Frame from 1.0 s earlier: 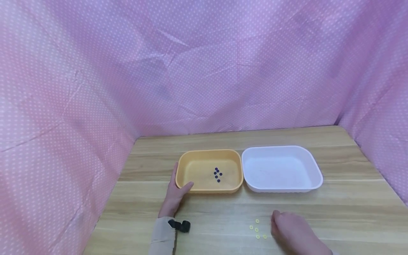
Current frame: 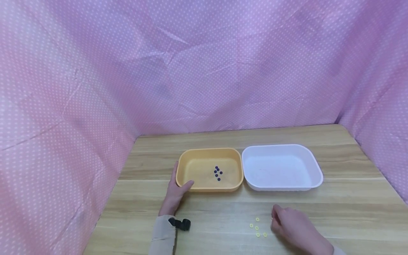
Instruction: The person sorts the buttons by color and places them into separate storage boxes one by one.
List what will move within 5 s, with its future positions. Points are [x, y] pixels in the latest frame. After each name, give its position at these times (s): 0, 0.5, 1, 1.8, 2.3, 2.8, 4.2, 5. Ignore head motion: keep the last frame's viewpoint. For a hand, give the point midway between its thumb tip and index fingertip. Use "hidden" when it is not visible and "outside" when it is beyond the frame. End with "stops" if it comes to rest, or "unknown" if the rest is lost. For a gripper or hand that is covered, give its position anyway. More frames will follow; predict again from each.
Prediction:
right hand: [276, 224] [274, 224] [273, 218] [283, 172] [282, 167] [282, 171] [286, 169] [270, 209]

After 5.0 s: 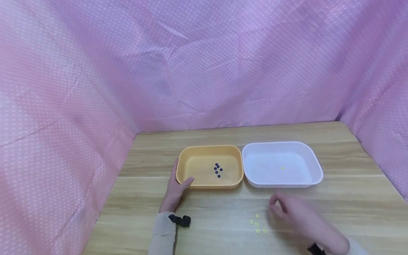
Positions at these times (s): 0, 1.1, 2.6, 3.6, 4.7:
small yellow button: [258, 215] [258, 215] hidden [260, 214] [282, 160]
right hand: [271, 206] [257, 223] [258, 219] [262, 215] [293, 166]

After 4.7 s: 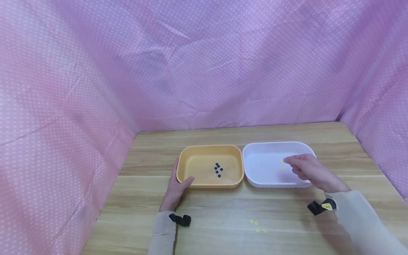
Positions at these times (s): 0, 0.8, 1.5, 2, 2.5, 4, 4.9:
small yellow button: [282, 160] [284, 168] [285, 173] stops
small yellow button: [256, 223] [256, 223] [256, 223] [256, 223] [256, 223] hidden [270, 189]
right hand: [293, 166] [289, 171] [292, 175] [270, 181] [253, 227] [258, 228] [272, 191]

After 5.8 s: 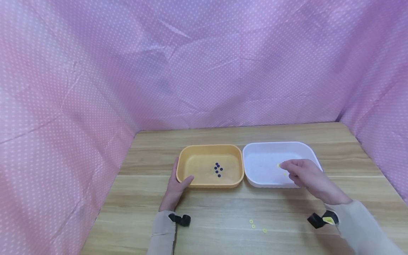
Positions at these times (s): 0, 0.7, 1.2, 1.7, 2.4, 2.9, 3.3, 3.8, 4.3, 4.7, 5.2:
right hand: [282, 170] [288, 163] [282, 168] [282, 171] [282, 171] [281, 164] [269, 188] [256, 221] [257, 221] [257, 221] [255, 218]

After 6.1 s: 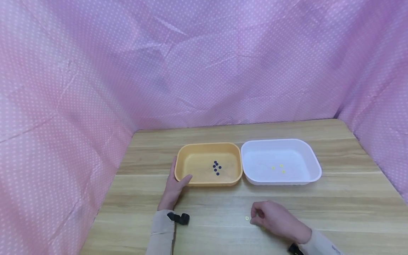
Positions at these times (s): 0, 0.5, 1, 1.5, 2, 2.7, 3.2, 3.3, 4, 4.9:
small yellow button: hidden hidden hidden hidden hidden [259, 199] [262, 195] [262, 194] [267, 179] [267, 164]
right hand: [251, 224] [254, 222] [257, 222] [261, 222] [260, 219] [261, 202] [265, 199] [265, 197] [269, 182] [269, 168]

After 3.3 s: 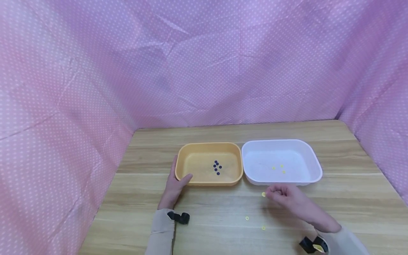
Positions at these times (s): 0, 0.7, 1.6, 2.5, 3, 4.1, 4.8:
small yellow button: [263, 194] [268, 179] [268, 165] [267, 162] [268, 169] stops
right hand: [266, 197] [270, 183] [270, 168] [269, 167] [271, 172] [273, 169] [247, 199]

